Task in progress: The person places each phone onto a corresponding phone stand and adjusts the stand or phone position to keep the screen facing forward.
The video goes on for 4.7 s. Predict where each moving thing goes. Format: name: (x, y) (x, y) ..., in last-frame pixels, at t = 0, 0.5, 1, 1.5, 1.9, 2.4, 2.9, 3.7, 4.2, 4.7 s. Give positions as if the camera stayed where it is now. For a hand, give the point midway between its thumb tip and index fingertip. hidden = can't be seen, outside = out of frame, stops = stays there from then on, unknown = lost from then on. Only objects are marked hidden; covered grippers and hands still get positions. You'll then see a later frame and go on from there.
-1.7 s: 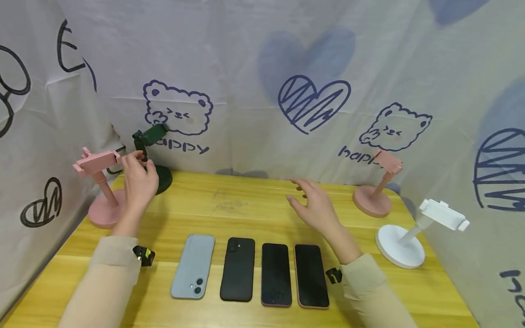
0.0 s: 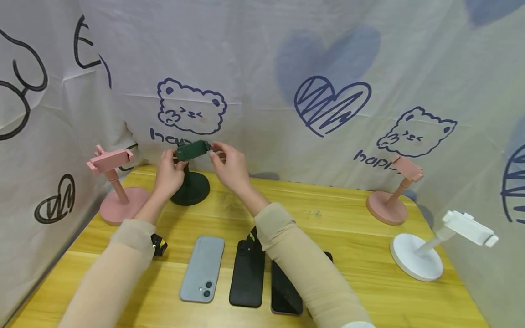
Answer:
dark green phone stand: (186, 171) (208, 173) (232, 176) (248, 180) (253, 182) (254, 183) (255, 182) (259, 183) stops
left hand: (184, 157) (207, 157) (232, 159) (248, 164) (252, 165) (251, 165) (251, 166) (243, 174) (226, 201) (216, 237)
right hand: (212, 149) (224, 145) (243, 151) (260, 159) (264, 161) (261, 160) stops

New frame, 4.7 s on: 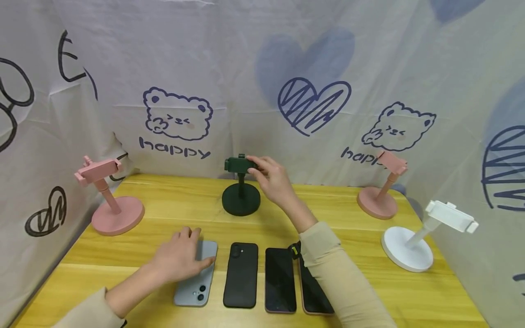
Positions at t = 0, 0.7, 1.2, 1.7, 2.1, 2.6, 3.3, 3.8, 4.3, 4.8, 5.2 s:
light blue phone: (198, 276) (202, 276) (199, 276) (211, 253) (231, 231) (250, 212) (255, 202) (256, 200) (257, 197) stops
left hand: (208, 240) (212, 253) (212, 250) (219, 228) (238, 212) (254, 202) (259, 197) (247, 196) stops
right hand: (247, 163) (247, 163) (248, 162) (255, 170) (257, 184) (260, 195) (265, 193) (272, 191) (272, 192) (274, 186) (270, 194)

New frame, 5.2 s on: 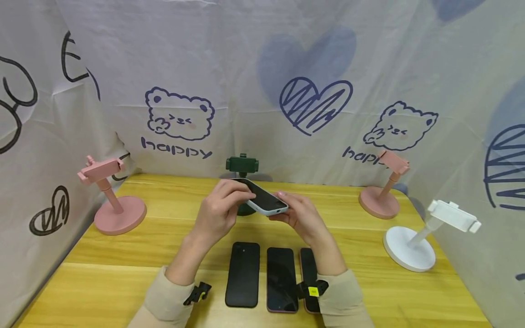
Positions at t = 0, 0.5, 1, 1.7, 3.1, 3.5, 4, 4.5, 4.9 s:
light blue phone: (262, 197) (260, 197) (260, 191) (262, 179) (269, 184) (267, 164) (260, 138) (248, 131) (250, 133)
left hand: (248, 195) (251, 197) (239, 179) (246, 184) (242, 175) (221, 156) (230, 160) stops
right hand: (271, 193) (272, 194) (276, 191) (273, 187) (276, 186) (273, 167) (265, 144) (253, 136) (255, 138)

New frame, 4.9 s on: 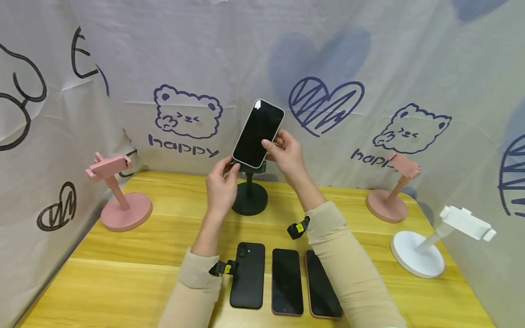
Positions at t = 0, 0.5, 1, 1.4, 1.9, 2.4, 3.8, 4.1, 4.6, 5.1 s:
light blue phone: (258, 133) (260, 135) (259, 135) (259, 136) (256, 137) (251, 141) stops

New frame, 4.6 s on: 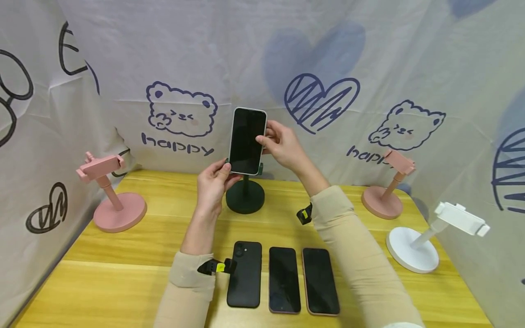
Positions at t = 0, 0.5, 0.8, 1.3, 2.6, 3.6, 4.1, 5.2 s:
dark green phone stand: (246, 182) (247, 181) (247, 182) (246, 183) (249, 187) (252, 193) (250, 195) (252, 199)
light blue phone: (248, 141) (247, 142) (248, 143) (247, 144) (247, 151) (246, 158) stops
left hand: (230, 162) (230, 161) (230, 161) (230, 161) (230, 162) (230, 162) (229, 160) (142, 174)
right hand: (255, 134) (254, 136) (254, 137) (254, 138) (253, 144) (253, 150) (257, 152) (258, 161)

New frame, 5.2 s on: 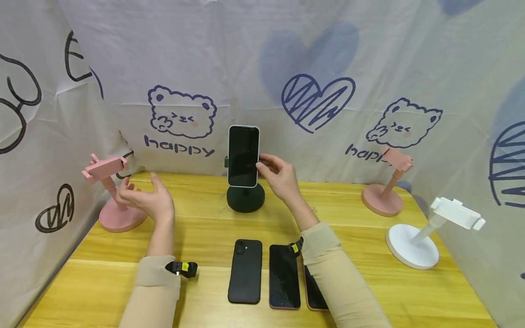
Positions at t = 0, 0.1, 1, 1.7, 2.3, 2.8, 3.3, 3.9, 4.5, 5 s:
light pink phone stand: (113, 190) (113, 190) (114, 183) (135, 180) (171, 180) (194, 180) stops
left hand: (145, 175) (132, 177) (109, 170) (135, 164) (173, 165) (198, 166) stops
right hand: (256, 160) (256, 161) (256, 161) (256, 161) (257, 161) (257, 162) (257, 159) (220, 159) (203, 167) (200, 165)

